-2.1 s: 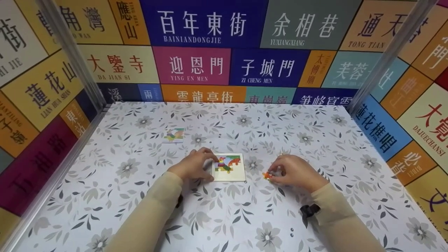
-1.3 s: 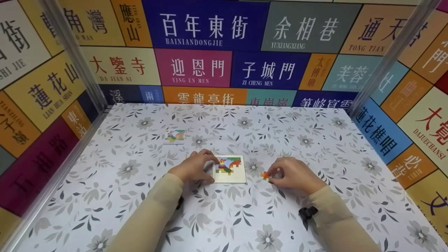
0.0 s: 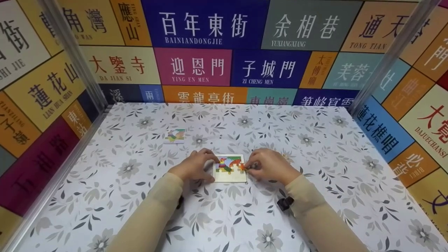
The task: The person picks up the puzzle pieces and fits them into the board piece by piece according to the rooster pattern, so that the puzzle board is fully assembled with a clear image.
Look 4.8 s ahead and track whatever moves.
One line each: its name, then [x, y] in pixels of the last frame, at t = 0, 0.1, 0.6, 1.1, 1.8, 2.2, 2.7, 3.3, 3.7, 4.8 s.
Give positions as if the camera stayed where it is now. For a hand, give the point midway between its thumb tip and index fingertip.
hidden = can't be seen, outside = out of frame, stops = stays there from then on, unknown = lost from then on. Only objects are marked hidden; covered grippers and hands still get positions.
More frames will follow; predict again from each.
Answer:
right hand: [251, 166] [249, 166] [245, 166] [243, 166] [243, 167] [243, 167] [242, 166] [242, 166] [246, 166] [268, 162]

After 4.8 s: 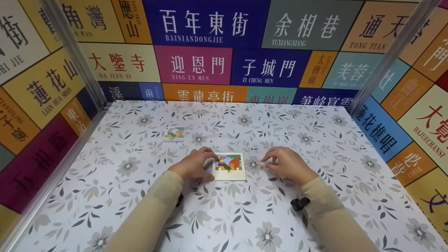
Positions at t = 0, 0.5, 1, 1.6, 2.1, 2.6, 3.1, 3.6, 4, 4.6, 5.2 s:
pink and purple puzzle piece: [285, 159] [285, 159] [285, 159] [286, 158] [284, 160] [282, 161] [269, 163] [250, 166] [236, 170] [220, 171] [219, 172]
right hand: [268, 161] [279, 158] [289, 155] [289, 156] [290, 157] [286, 158] [274, 160] [256, 164] [242, 168] [226, 172] [225, 172]

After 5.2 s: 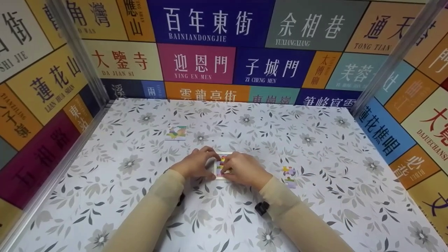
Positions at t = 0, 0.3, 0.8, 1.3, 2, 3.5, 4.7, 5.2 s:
right hand: [226, 171] [227, 172] [227, 172] [227, 172] [227, 171] [236, 170] [262, 166] [277, 162]

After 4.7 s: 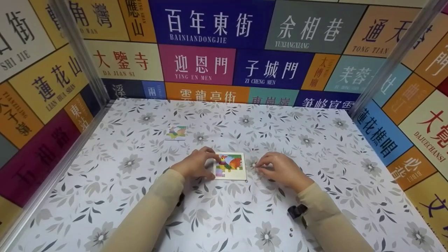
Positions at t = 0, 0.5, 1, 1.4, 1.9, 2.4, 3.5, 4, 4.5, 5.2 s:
yellow and purple puzzle piece: [286, 170] [286, 170] [286, 170] [286, 170] [287, 170] [286, 170] [267, 167] [251, 168] [235, 170] [229, 171]
right hand: [261, 166] [276, 162] [286, 162] [291, 166] [294, 169] [293, 170] [272, 168] [258, 170] [244, 173] [236, 173]

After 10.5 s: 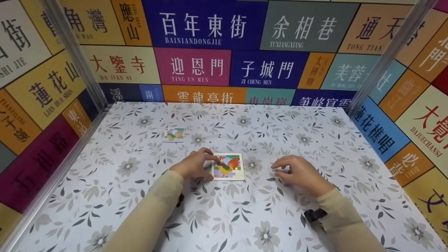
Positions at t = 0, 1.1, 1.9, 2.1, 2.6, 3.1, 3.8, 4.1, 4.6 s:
green and purple puzzle piece: hidden [287, 182] [287, 182] [287, 183] [285, 180] [269, 177] [245, 175] [239, 173] [236, 173]
right hand: [277, 168] [292, 178] [291, 181] [291, 181] [290, 179] [275, 174] [251, 173] [244, 172] [241, 172]

